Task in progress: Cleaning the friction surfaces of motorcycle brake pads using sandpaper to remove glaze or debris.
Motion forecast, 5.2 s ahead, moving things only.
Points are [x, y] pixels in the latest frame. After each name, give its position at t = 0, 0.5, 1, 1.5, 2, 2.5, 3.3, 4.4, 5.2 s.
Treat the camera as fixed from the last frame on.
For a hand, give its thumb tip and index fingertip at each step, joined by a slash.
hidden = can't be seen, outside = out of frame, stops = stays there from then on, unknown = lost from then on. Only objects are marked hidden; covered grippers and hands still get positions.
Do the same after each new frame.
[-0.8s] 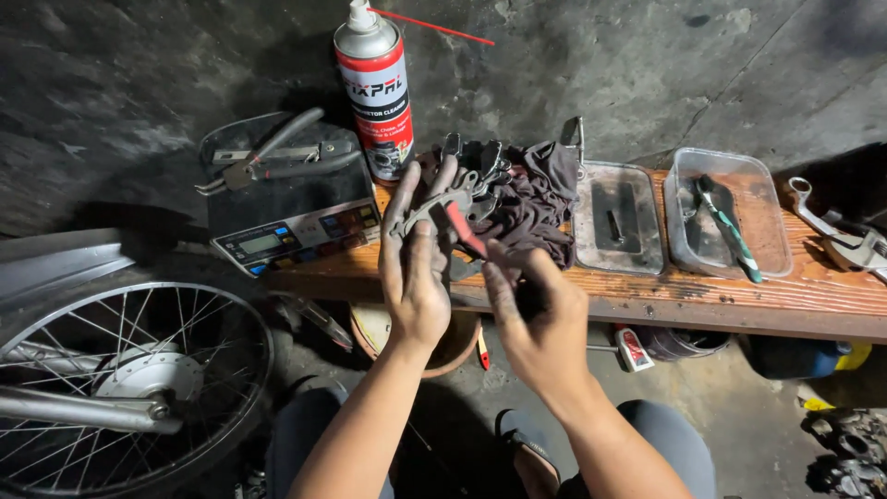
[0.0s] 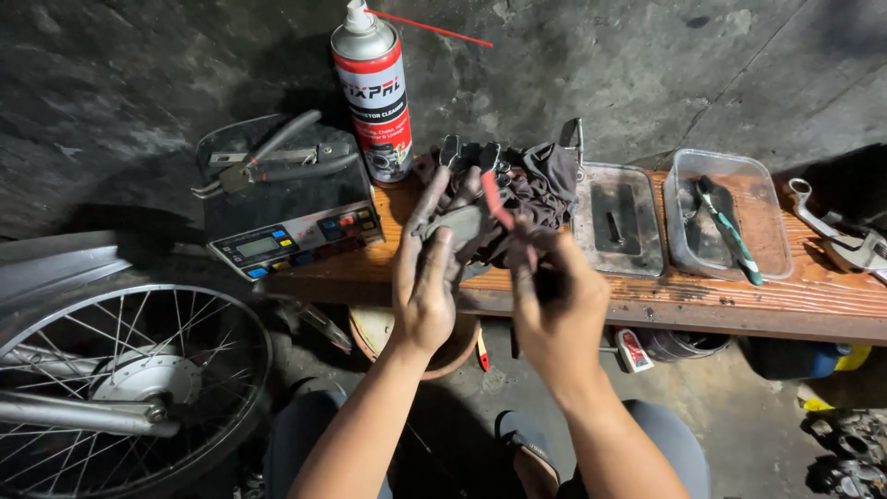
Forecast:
grey brake pad: [453, 226] [443, 217] [450, 217] [454, 217] [448, 226] [434, 221] [380, 241] [423, 261] [427, 248]
red-handled brush: [513, 227] [508, 228] [461, 259] [470, 250] [494, 233] [578, 187] [562, 223] [501, 264] [498, 257]
left hand: [446, 233]/[446, 172] [422, 228]/[416, 165] [390, 225]/[417, 165] [403, 228]/[424, 161] [440, 227]/[434, 164] [433, 241]/[428, 198] [416, 257]/[386, 236] [437, 270]/[431, 256] [447, 251]/[451, 263]
right hand: [516, 253]/[520, 247] [518, 254]/[511, 248] [472, 290]/[477, 280] [485, 280]/[481, 272] [509, 264]/[505, 259] [591, 210]/[597, 198] [570, 248]/[585, 227] [518, 285]/[519, 257] [510, 271]/[508, 256]

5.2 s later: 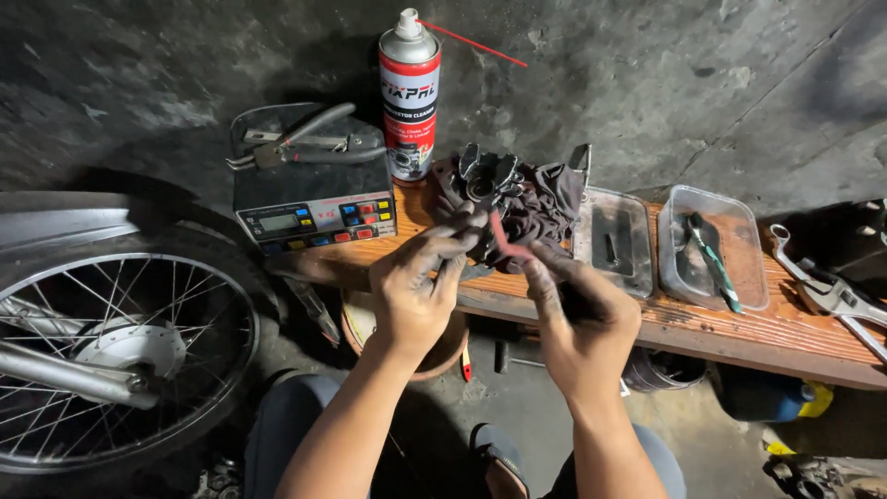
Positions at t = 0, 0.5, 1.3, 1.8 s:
grey brake pad: [455, 234] [471, 230] [474, 226] [467, 223]
red-handled brush: [517, 251] [541, 236] [558, 238] [537, 241]
left hand: [471, 240]/[476, 250] [477, 233]/[478, 228] [486, 235]/[473, 213] [476, 237]/[454, 211]
right hand: [527, 265]/[526, 251] [551, 251]/[552, 242] [554, 246]/[563, 247] [536, 247]/[547, 253]

